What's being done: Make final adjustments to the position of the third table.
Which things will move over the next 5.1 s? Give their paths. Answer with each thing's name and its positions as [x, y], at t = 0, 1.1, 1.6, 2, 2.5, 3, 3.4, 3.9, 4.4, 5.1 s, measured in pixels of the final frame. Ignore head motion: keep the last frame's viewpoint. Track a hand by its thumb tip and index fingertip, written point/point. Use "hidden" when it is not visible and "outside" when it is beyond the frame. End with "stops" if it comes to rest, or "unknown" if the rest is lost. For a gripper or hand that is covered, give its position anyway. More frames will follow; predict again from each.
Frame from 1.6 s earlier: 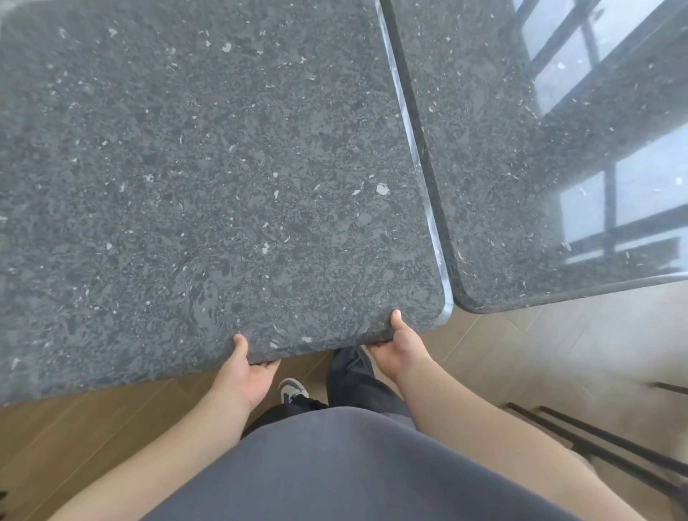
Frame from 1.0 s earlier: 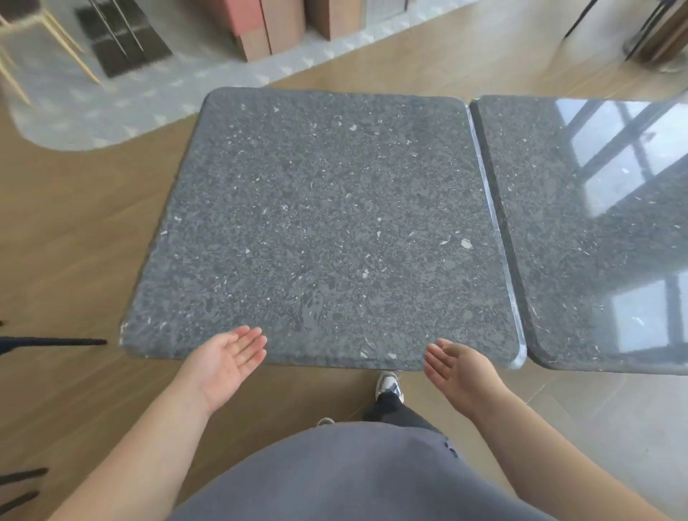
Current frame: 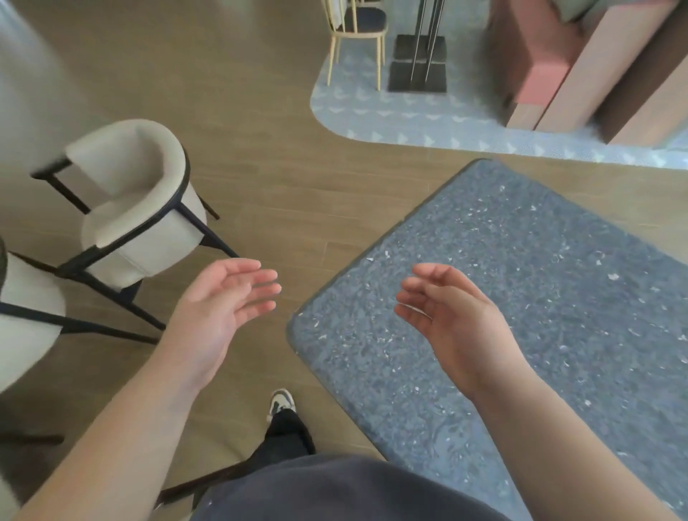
left hand: [244, 281]/[259, 268] outside outside outside outside outside outside outside outside outside
right hand: [426, 289]/[414, 271] outside outside outside outside outside outside outside outside outside

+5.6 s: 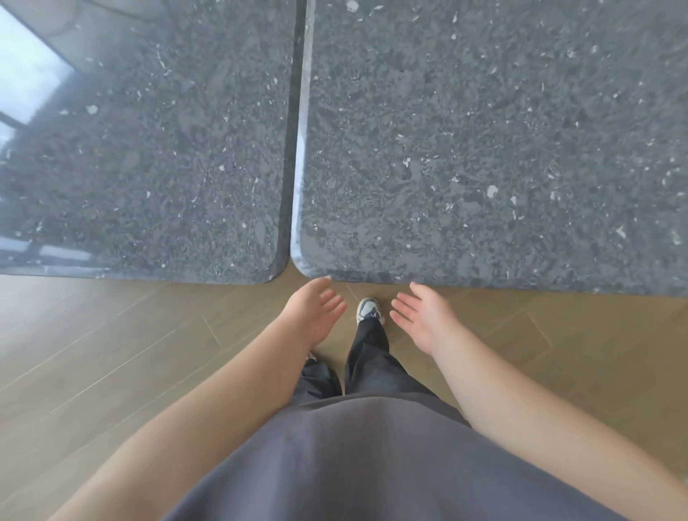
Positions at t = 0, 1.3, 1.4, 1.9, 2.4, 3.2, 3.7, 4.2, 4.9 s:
dark speckled granite square table: [505, 102] [505, 99] [506, 97] [506, 95] [503, 102] [493, 113] [493, 113] [496, 111] [504, 104]
left hand: [331, 280]/[325, 285] [338, 252]/[344, 260] [338, 252]/[344, 260] [339, 254]/[342, 258] [338, 259]/[343, 262] [338, 296]/[339, 276] [355, 273]/[351, 274] [360, 261]/[365, 266] [362, 259]/[369, 266]
right hand: [410, 286]/[406, 288] [442, 260]/[430, 264] [441, 261]/[430, 264] [441, 263]/[432, 265] [440, 268]/[430, 270] [440, 266]/[428, 267] stops

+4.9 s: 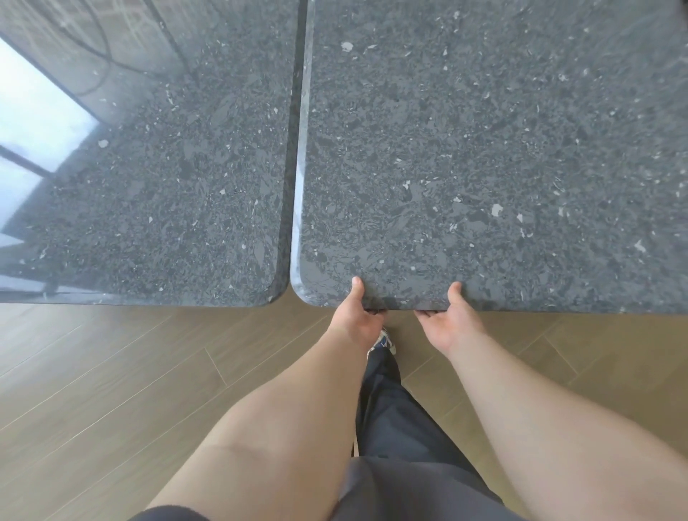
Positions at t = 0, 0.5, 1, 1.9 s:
dark speckled granite square table: [500, 124] [497, 139] [497, 136] [486, 124]

